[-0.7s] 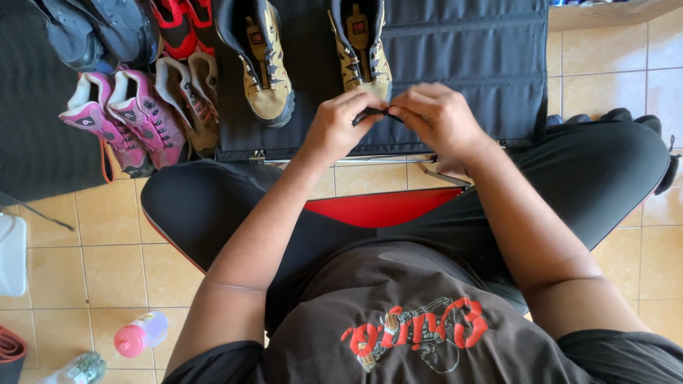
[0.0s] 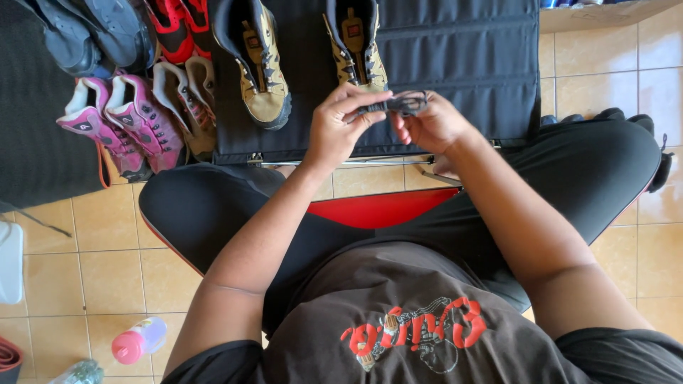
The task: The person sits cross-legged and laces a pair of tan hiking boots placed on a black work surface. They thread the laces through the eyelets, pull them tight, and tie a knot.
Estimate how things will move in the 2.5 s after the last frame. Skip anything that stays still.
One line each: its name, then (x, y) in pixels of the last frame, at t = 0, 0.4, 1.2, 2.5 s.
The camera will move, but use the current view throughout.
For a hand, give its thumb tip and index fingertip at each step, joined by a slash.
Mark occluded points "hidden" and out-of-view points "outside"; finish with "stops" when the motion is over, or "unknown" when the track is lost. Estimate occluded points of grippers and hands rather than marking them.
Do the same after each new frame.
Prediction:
bundled black shoelace: (392, 105) (356, 87) (372, 89) (377, 112)
left hand: (386, 113)/(386, 93) (359, 91)/(359, 76) (364, 92)/(361, 85) (379, 119)/(377, 95)
right hand: (399, 102)/(390, 108) (370, 121)/(370, 131) (381, 105)/(382, 104) (388, 100)/(383, 91)

